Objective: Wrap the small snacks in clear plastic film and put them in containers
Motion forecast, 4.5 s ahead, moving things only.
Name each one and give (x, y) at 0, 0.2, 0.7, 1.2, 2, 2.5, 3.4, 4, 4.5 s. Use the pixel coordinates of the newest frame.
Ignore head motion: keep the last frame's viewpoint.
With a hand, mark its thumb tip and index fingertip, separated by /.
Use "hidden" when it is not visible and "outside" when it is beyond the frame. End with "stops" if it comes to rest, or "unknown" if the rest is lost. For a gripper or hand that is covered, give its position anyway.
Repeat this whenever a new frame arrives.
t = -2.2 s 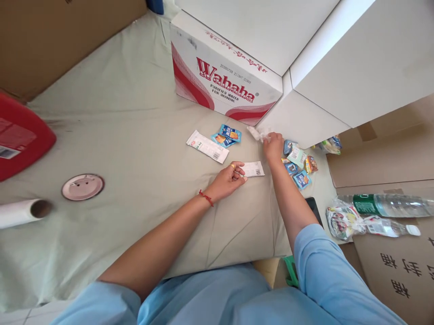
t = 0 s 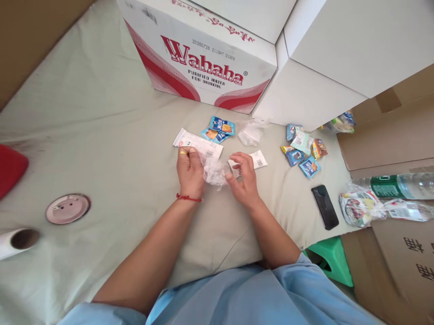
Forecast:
clear plastic film sheet: (214, 171) (214, 173) (234, 174) (226, 177) (218, 181) (230, 207) (243, 236) (230, 250) (217, 251)
right hand: (223, 173)/(227, 162) (222, 174)/(223, 169) (255, 153)/(251, 158) (237, 164)/(241, 161) (242, 180)/(251, 159) (263, 178)/(262, 177) (264, 188)/(264, 190) (252, 207)/(246, 201) (236, 173)/(232, 170)

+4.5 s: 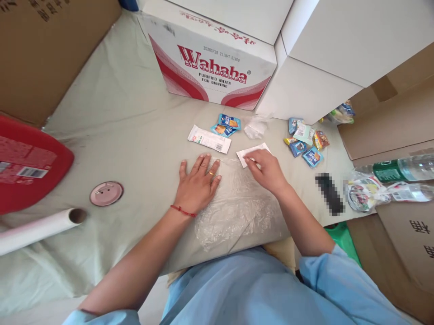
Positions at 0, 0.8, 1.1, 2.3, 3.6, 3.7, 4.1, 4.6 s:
clear plastic film sheet: (234, 206) (234, 206) (234, 206) (234, 206) (234, 206) (234, 206) (236, 192) (223, 186)
long white snack packet: (252, 153) (252, 153) (249, 156) (272, 147) (237, 193) stops
long white snack packet: (209, 139) (251, 144) (257, 152) (269, 142) (248, 149) (252, 150) stops
right hand: (244, 160)/(241, 159) (256, 152)/(247, 137) (262, 163)/(255, 146) (269, 157)/(271, 145) (249, 157)/(248, 142) (245, 165)/(243, 158) (250, 212)/(243, 214) (237, 174)/(232, 173)

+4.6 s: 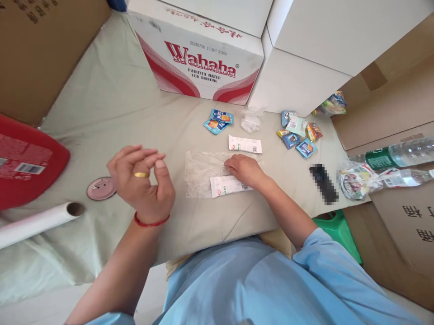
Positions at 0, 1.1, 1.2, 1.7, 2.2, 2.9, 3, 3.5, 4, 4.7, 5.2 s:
clear plastic film sheet: (214, 175) (218, 177) (221, 183) (234, 183) (233, 184) (241, 183) (243, 183) (236, 181) (224, 182) (236, 180) (294, 152)
long white snack packet: (229, 185) (226, 185) (223, 185) (230, 183) (229, 183) (235, 183) (235, 182) (235, 181) (224, 182) (235, 180) (294, 152)
left hand: (169, 164)/(175, 156) (214, 180)/(220, 181) (207, 180)/(213, 183) (215, 179)/(210, 152) (207, 184)/(199, 179) (229, 189)/(234, 181) (228, 192)/(235, 181) (230, 191)/(237, 183) (215, 185)/(214, 169) (235, 182)/(230, 177) (232, 181)/(230, 174)
right hand: (230, 166)/(225, 167) (231, 177)/(228, 179) (233, 188)/(225, 187) (234, 196)/(216, 191) (230, 199)/(217, 189) (253, 187)/(245, 181) (260, 182)/(260, 174) (243, 172)/(244, 175) (224, 192)/(222, 179) (237, 180)/(234, 171) (298, 154)/(293, 146)

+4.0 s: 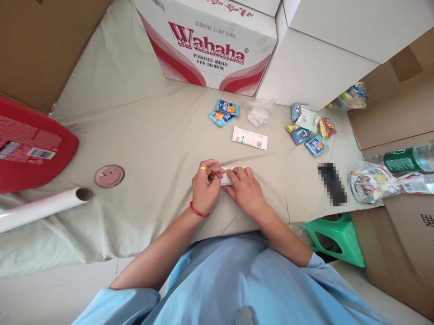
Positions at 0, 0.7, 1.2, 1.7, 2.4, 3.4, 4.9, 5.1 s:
clear plastic film sheet: (225, 178) (235, 177) (301, 150) (300, 153) stops
clear plastic film sheet: (259, 113) (259, 113) (259, 113) (259, 113) (249, 109) (224, 158) (223, 171) (220, 169)
long white snack packet: (225, 178) (235, 177) (301, 150) (300, 153) stops
left hand: (216, 179)/(217, 164) (237, 178)/(233, 172) (234, 177)/(233, 169) (228, 174)/(230, 172) (221, 164)/(223, 164) (212, 170)/(208, 156) (210, 159)/(223, 159) (200, 154)/(213, 150)
right hand: (225, 187)/(224, 174) (239, 176)/(237, 166) (307, 151)/(302, 143) (287, 129)/(282, 126) (259, 116)/(263, 120) (241, 160)/(243, 161) (236, 170)/(232, 158) (243, 164)/(236, 165)

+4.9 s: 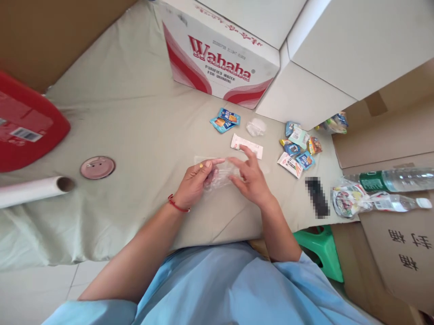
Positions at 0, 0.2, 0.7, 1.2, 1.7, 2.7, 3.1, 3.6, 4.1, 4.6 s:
clear plastic film sheet: (221, 174) (219, 172) (225, 190) (223, 185) (224, 183) (223, 191) (223, 191) (223, 191) (223, 180) (220, 167)
long white snack packet: (247, 146) (247, 146) (247, 146) (247, 146) (247, 146) (278, 148) (228, 181) stops
left hand: (212, 161)/(223, 162) (203, 155)/(214, 153) (185, 145)/(194, 145) (199, 168)/(191, 152) (204, 181)/(204, 160) (200, 187)/(202, 167) (200, 185)/(200, 165) (194, 188)/(195, 166) (189, 204)/(191, 206) (175, 171)/(178, 162)
right hand: (234, 175)/(231, 163) (241, 169)/(234, 170) (247, 234)/(239, 229) (259, 197)/(252, 187) (261, 191)/(259, 179) (283, 152)/(284, 154) (237, 179)/(234, 173) (241, 206)/(236, 201) (256, 208)/(251, 209) (258, 158)/(254, 157)

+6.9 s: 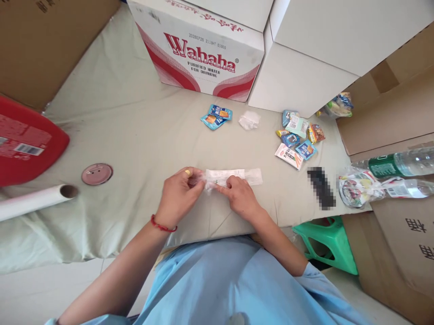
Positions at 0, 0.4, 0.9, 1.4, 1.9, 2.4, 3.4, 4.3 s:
clear plastic film sheet: (229, 178) (234, 179) (227, 178) (225, 174) (231, 172) (251, 158) hidden hidden
crumpled clear plastic film: (250, 120) (250, 120) (250, 120) (250, 120) (250, 120) (250, 120) (247, 121) (245, 105)
long white snack packet: (225, 178) (228, 177) (226, 178) (224, 174) (231, 172) (251, 158) hidden hidden
left hand: (203, 180)/(205, 177) (225, 192)/(231, 179) (224, 188)/(233, 180) (206, 184)/(214, 176) (217, 176)/(215, 163) (221, 177)/(218, 168) (221, 178)/(222, 173) (222, 158)/(225, 154)
right hand: (227, 190)/(212, 187) (257, 180)/(255, 171) (235, 168)/(236, 170) (219, 187)/(216, 171) (237, 162)/(233, 166) (253, 154)/(258, 144) (254, 123)/(254, 121) (262, 119)/(260, 117)

